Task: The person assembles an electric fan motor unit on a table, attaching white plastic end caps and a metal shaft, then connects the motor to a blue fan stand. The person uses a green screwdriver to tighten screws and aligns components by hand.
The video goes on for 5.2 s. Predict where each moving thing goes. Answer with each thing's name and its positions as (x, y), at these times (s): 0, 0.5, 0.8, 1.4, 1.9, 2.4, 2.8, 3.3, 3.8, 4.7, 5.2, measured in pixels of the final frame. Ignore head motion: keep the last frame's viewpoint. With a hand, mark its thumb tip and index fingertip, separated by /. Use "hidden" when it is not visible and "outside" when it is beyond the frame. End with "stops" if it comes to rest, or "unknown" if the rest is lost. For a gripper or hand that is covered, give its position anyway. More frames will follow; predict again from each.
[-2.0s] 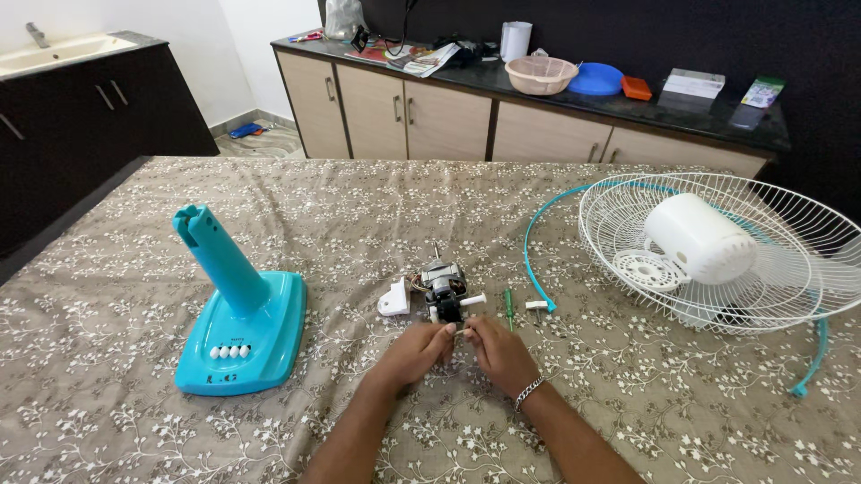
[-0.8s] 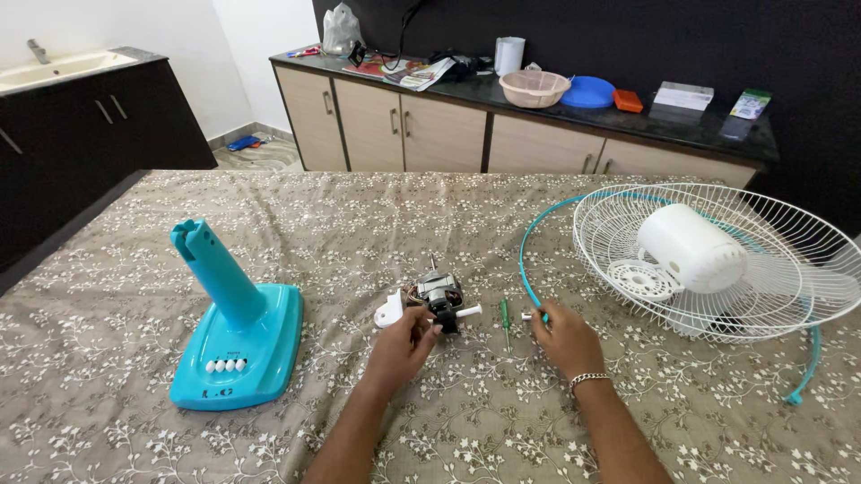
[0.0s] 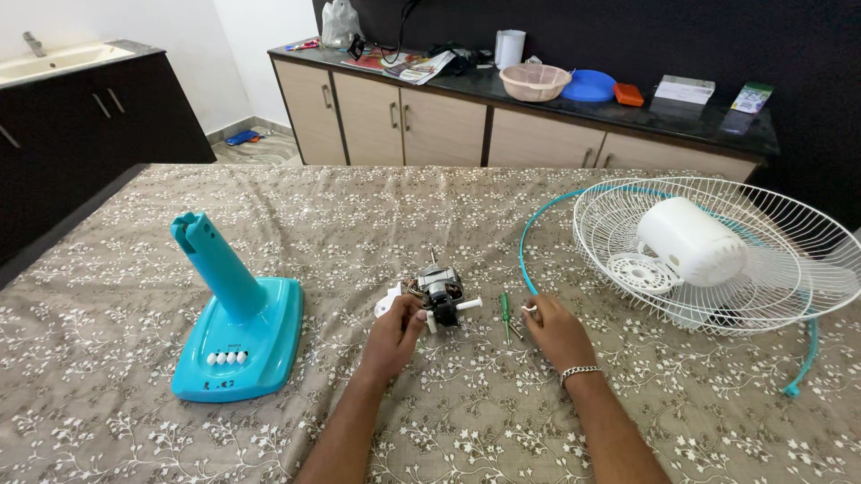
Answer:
teal fan stand: (238, 319) (238, 319) (238, 319) (238, 319) (232, 312) (239, 306) (237, 326) (248, 323) (261, 299) (267, 296) (277, 292)
left hand: (422, 313)/(418, 306) (412, 306)/(390, 283) (408, 310)/(384, 285) (311, 295)/(284, 295) (272, 279)/(195, 288) (255, 272)/(225, 260) (282, 305)/(287, 268) (295, 338)/(305, 315) (334, 318)/(339, 291) (328, 291)/(329, 291) (333, 296)/(331, 296)
right hand: (526, 315)/(531, 305) (515, 322)/(521, 317) (514, 330)/(511, 317) (518, 313)/(529, 304) (418, 303)/(442, 258) (416, 309)/(417, 276) (421, 306)/(431, 274) (423, 305)/(423, 275) (417, 314)/(420, 284) (423, 300)/(427, 273) (431, 300)/(434, 272)

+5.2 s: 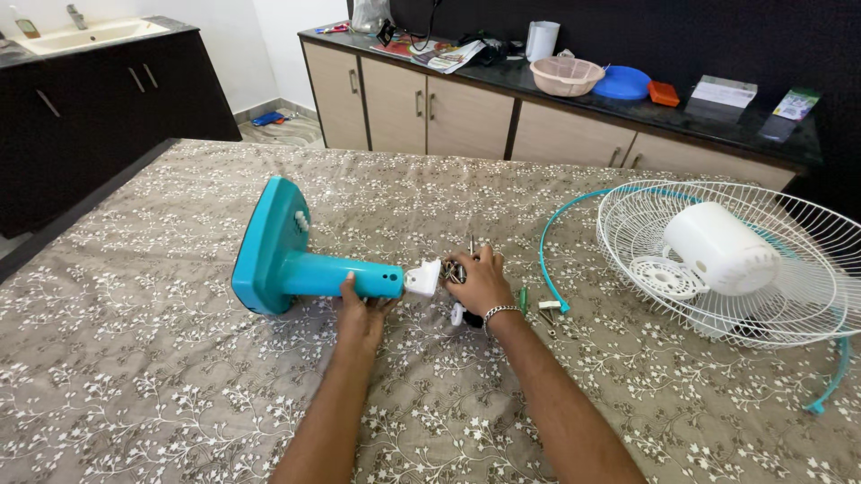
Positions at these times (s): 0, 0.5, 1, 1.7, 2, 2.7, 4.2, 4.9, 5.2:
teal fan stand: (296, 269) (303, 270) (303, 272) (317, 266) (315, 268) (315, 279) stops
fan motor with white mounting bracket: (465, 281) (468, 281) (466, 285) (461, 289) (463, 290) (471, 297) (468, 301) (478, 305) (478, 305)
left hand: (350, 277)/(347, 277) (375, 277)/(373, 274) (378, 273)/(378, 273) (386, 275)/(387, 270) (387, 285)/(391, 277) (390, 297)/(395, 283) (390, 299)/(398, 287) stops
right hand: (447, 286)/(452, 259) (449, 286)/(455, 261) (446, 292)/(451, 263) (444, 296)/(441, 269) (446, 297)/(442, 270) (455, 298)/(451, 273) (448, 302)/(451, 280) (528, 298)/(537, 301) (542, 321)/(549, 317)

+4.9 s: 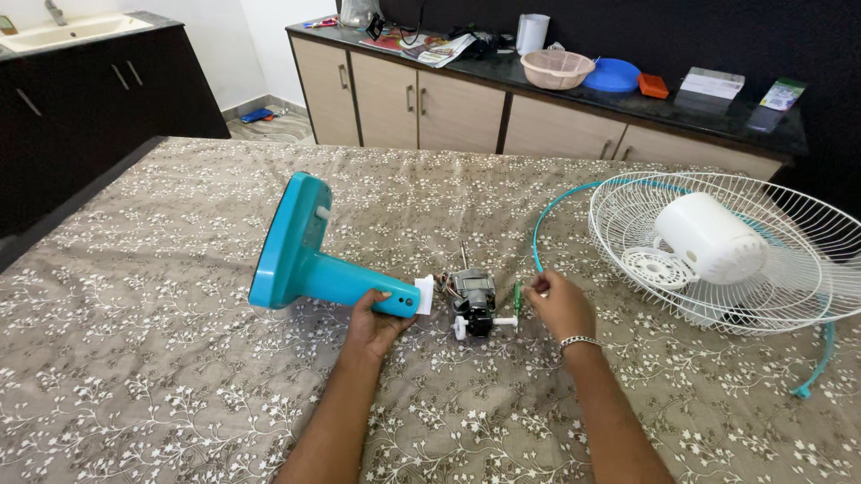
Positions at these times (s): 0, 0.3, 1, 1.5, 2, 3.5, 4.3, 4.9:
metal bolt: hidden hidden hidden hidden hidden (401, 322) (411, 324) (423, 292)
right hand: (523, 289)/(533, 292) (538, 312)/(545, 307) (537, 306)/(545, 297) (530, 315)/(550, 306) (539, 297)/(546, 295) (404, 327)/(397, 320) (411, 329)/(399, 330) (429, 296)/(424, 287)

